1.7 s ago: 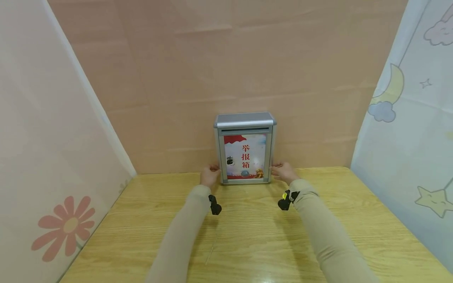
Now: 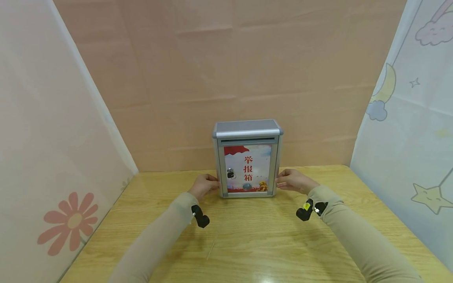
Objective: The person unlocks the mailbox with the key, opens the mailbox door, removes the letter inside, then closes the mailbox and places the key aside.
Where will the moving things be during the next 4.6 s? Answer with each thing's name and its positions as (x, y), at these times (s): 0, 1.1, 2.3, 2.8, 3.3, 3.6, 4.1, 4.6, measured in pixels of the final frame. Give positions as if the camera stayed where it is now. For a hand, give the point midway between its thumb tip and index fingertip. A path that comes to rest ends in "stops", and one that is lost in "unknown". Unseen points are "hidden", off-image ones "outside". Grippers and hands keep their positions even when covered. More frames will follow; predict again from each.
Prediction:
right hand: (281, 180) (283, 186) (235, 174) (233, 176) stops

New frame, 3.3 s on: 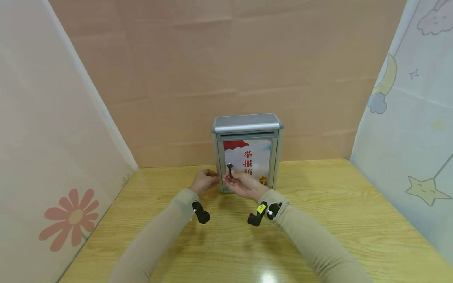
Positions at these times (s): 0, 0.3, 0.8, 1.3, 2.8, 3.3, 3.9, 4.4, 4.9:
mailbox door with red lettering: (248, 163) (248, 163) (248, 163) (248, 163) (263, 173) (265, 175) (264, 175) (264, 175) (275, 177)
small black-headed key: (230, 170) (230, 169) (230, 169) (231, 169) (263, 195) (264, 196) (270, 197) stops
right hand: (232, 172) (233, 173) (234, 171) (232, 173) (270, 197) (267, 206) (261, 210) (261, 210) (278, 214)

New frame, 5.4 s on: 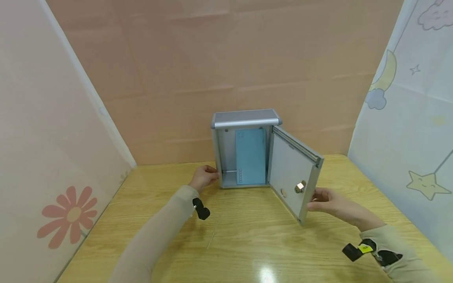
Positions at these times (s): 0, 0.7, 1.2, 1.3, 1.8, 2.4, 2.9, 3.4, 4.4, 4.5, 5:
mailbox door with red lettering: (292, 173) (301, 168) stops
light blue envelope: (251, 156) (251, 156) (251, 156) (251, 156) (251, 157) (255, 158) (239, 162) (181, 148) (201, 195) (201, 195) (206, 198)
left hand: (221, 175) (222, 175) (221, 173) (220, 170) (241, 161) (246, 161) (221, 163) (171, 157) (189, 194) (189, 195) (196, 185)
right hand: (311, 202) (336, 190) stops

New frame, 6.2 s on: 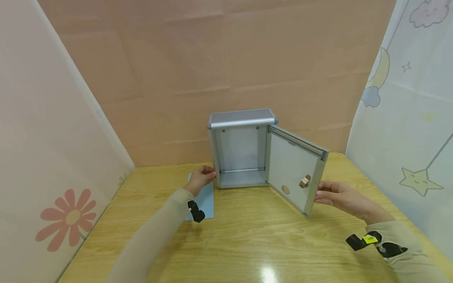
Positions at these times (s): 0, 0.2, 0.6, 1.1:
mailbox door with red lettering: (293, 169) (288, 172) (279, 173) (272, 173)
small black-headed key: hidden hidden (294, 190) (280, 192)
right hand: (322, 193) (310, 199) (300, 202) (284, 197)

